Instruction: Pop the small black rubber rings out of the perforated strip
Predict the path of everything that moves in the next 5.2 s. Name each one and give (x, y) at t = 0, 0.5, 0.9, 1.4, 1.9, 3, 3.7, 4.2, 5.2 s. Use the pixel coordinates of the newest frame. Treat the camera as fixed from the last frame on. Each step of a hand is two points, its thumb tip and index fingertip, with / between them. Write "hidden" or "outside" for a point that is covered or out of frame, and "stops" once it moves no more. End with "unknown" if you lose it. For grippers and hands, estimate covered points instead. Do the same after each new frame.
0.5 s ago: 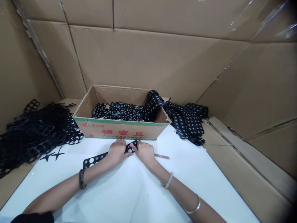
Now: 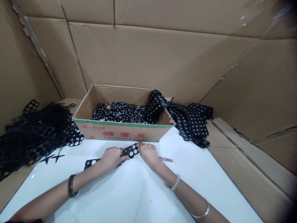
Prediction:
black perforated rubber strip: (116, 157) (113, 161) (110, 162) (112, 162) (113, 160) (113, 158) (110, 163) (115, 159) (116, 160)
left hand: (128, 157)/(122, 155) (123, 157)/(123, 158) (118, 165)/(122, 160) (119, 162)/(120, 164) (118, 161)/(121, 161) (118, 157)/(115, 161) (118, 159)/(117, 161) (117, 155)/(119, 158) (119, 149)/(121, 156)

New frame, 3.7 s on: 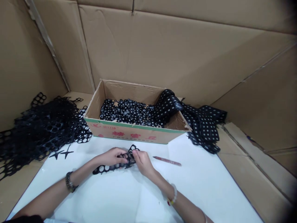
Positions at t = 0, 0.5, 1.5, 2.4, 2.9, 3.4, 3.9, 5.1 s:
black perforated rubber strip: (119, 163) (124, 160) (126, 160) (132, 162) (134, 149) (131, 159) (130, 160) (132, 162)
left hand: (129, 161)/(127, 162) (128, 157)/(129, 160) (129, 151)/(130, 157) (130, 151)/(128, 161) (131, 164)/(134, 145) (134, 166)/(132, 164) (133, 176)/(135, 168) (133, 168)/(134, 171)
right hand: (133, 151)/(134, 159) (165, 108)/(182, 93) (145, 148)/(145, 156) (152, 149)/(152, 157) (141, 148)/(144, 155) (174, 112)/(174, 110) (125, 166)/(134, 162) (135, 155)/(135, 164)

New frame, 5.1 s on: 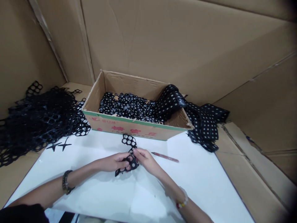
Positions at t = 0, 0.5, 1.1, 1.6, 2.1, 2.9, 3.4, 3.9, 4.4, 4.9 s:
black perforated rubber strip: (130, 157) (129, 152) (133, 153) (134, 153) (132, 151) (135, 150) (134, 145) stops
left hand: (131, 163)/(132, 165) (131, 156)/(128, 160) (130, 158)/(132, 162) (133, 159)/(132, 168) (132, 163)/(131, 171) (129, 162)/(135, 157) (129, 157)/(133, 158) (129, 155)/(132, 156) (128, 149)/(126, 152) (126, 149)/(123, 150)
right hand: (133, 150)/(133, 159) (141, 151)/(144, 158) (142, 148)/(140, 156) (140, 154)/(142, 160) (132, 157)/(134, 165) (152, 132)/(156, 122) (127, 160)/(132, 158) (129, 159)/(131, 157) (141, 152)/(141, 154) (135, 153)/(139, 160)

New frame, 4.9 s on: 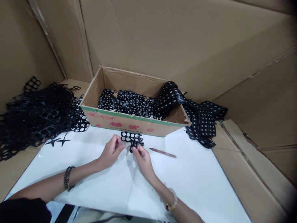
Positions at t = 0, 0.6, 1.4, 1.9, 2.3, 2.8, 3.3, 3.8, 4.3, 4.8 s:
black perforated rubber strip: (133, 140) (131, 141) (130, 149) (114, 173) (115, 172) (115, 172) (116, 174) (117, 177) stops
red pen-like pointed tool: (163, 152) (163, 152) (163, 152) (163, 152) (156, 153) (153, 150) (129, 154) (128, 156) hidden hidden
left hand: (125, 144)/(121, 145) (129, 154)/(126, 160) (129, 167)/(138, 155) (123, 137)/(122, 145) (127, 142)/(125, 150) (128, 143)/(126, 151) (129, 145)/(127, 152) (127, 147)/(127, 154) (120, 158)/(121, 158) (120, 153)/(121, 157)
right hand: (133, 148)/(137, 156) (130, 154)/(129, 161) (124, 159)/(122, 163) (152, 151)/(157, 149) (155, 152)/(157, 152) (155, 152)/(155, 153) (133, 153)/(130, 150) (134, 154)/(130, 151) (130, 161)/(124, 156) (129, 154)/(125, 149)

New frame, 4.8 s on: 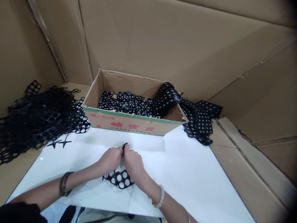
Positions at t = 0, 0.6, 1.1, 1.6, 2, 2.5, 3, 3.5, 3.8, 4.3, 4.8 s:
black perforated rubber strip: (118, 176) (118, 174) (118, 172) (113, 171) (114, 171) (115, 171) (115, 173) (116, 174) (116, 174) (115, 172) (114, 171)
small black rubber ring: hidden (126, 143) (139, 143) hidden hidden hidden hidden hidden hidden hidden hidden
left hand: (121, 152)/(123, 156) (123, 148)/(122, 154) (128, 147)/(126, 155) (127, 148)/(126, 154) (128, 143)/(127, 149) (127, 143)/(126, 149) (127, 144)/(126, 151) (126, 146)/(126, 153) (124, 146)/(126, 148) (125, 143)/(125, 148) (126, 144)/(126, 149)
right hand: (130, 154)/(126, 149) (132, 152)/(128, 143) (143, 147)/(138, 142) unknown

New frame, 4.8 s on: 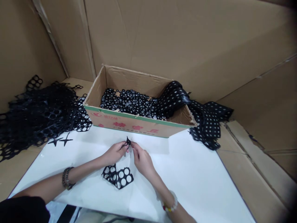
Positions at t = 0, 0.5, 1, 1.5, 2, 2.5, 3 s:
black perforated rubber strip: (116, 173) (116, 173) (117, 173) (119, 175) (117, 173) (117, 170) (114, 162)
small black rubber ring: hidden hidden hidden (128, 142) (129, 142) (139, 141) (230, 144)
left hand: (128, 145)/(128, 151) (129, 145)/(129, 150) (130, 148)/(130, 152) (128, 153)/(130, 155) (129, 145)/(127, 150) (128, 141)/(125, 146) (126, 136)/(124, 140)
right hand: (134, 148)/(129, 143) (135, 148)/(131, 141) (135, 148)/(130, 142) (132, 153)/(129, 140) (135, 147)/(131, 141) (143, 147)/(137, 142) (231, 158)/(225, 141)

